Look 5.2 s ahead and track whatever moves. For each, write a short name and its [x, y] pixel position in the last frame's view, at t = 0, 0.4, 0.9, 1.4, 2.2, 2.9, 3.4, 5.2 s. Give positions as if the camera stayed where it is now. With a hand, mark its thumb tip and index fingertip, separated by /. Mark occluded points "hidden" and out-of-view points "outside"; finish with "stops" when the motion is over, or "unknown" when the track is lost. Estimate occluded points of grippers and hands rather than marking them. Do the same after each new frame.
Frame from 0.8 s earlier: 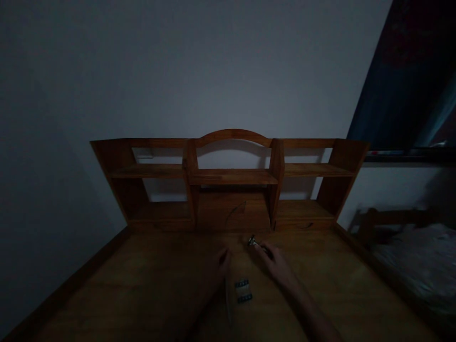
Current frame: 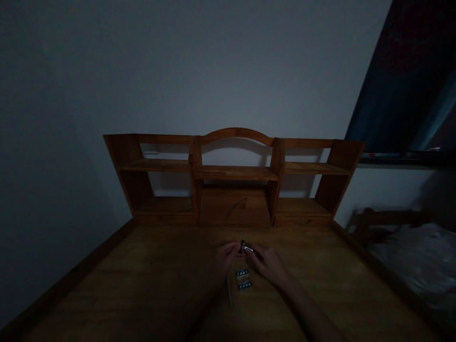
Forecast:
black and silver razor handle: [253, 252] [253, 249] [253, 252] [253, 250] [253, 252] [254, 251] [257, 249] [271, 241]
cream toothbrush: [229, 286] [229, 286] [229, 286] [229, 286] [229, 286] [229, 286] [229, 286] [233, 242]
left hand: [241, 243]/[245, 246] [238, 242]/[242, 242] [238, 241]/[242, 242] [238, 241]/[242, 241] [238, 242]/[242, 242] [240, 244]/[244, 243] [236, 240]/[238, 244] [233, 241]/[237, 231]
right hand: [250, 251]/[246, 251] [250, 251]/[246, 254] [251, 252]/[247, 257] [250, 250]/[246, 255] [249, 252]/[245, 253] [249, 251]/[248, 258] [251, 248]/[249, 253] [269, 241]/[264, 238]

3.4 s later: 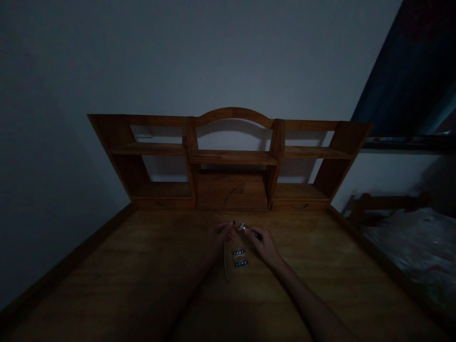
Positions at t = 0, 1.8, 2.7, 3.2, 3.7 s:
black and silver razor handle: [252, 232] [267, 225] [257, 229] [257, 228] [260, 226]
cream toothbrush: [225, 260] [229, 225] [236, 228] [229, 220] [233, 223]
left hand: [232, 223]/[235, 228] [229, 224]/[234, 216] [233, 232]/[240, 225] [226, 226]/[230, 215] [229, 228]/[233, 222]
right hand: [247, 231]/[244, 236] [265, 224]/[260, 222] [256, 231]/[250, 229] [256, 231]/[254, 230] [260, 228]/[257, 227]

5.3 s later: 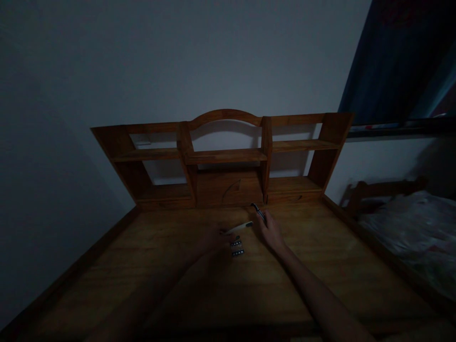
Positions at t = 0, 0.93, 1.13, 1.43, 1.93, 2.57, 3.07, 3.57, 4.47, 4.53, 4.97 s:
black and silver razor handle: [260, 214] [260, 214] [261, 214] [261, 214] [259, 216] [259, 216] [259, 216] [257, 217] [249, 218] stops
cream toothbrush: [232, 230] [229, 231] [231, 230] [230, 228] [231, 236] [233, 237] [232, 236] [230, 229] [227, 216] stops
razor blade cartridge: hidden [233, 235] [233, 233] hidden hidden hidden hidden [236, 248] stops
left hand: [236, 235]/[231, 239] [235, 241]/[235, 234] [236, 236]/[235, 234] [237, 238]/[236, 237] [241, 244]/[238, 244] [239, 245]/[237, 244] [238, 245]/[235, 242] unknown
right hand: [259, 215]/[258, 217] [260, 216]/[259, 218] [259, 216]/[259, 218] [259, 216]/[259, 219] [258, 217]/[258, 220] [257, 218]/[258, 220] [258, 218]/[258, 221] [256, 218]/[257, 221] [249, 220]/[247, 221] stops

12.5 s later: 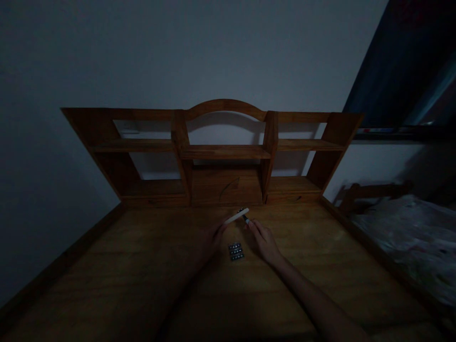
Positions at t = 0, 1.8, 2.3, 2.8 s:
cream toothbrush: [230, 220] [229, 219] [224, 215] [221, 213]
left hand: [224, 225]/[227, 219] [220, 225]/[224, 219] [217, 222]/[220, 215] [216, 222]/[219, 217]

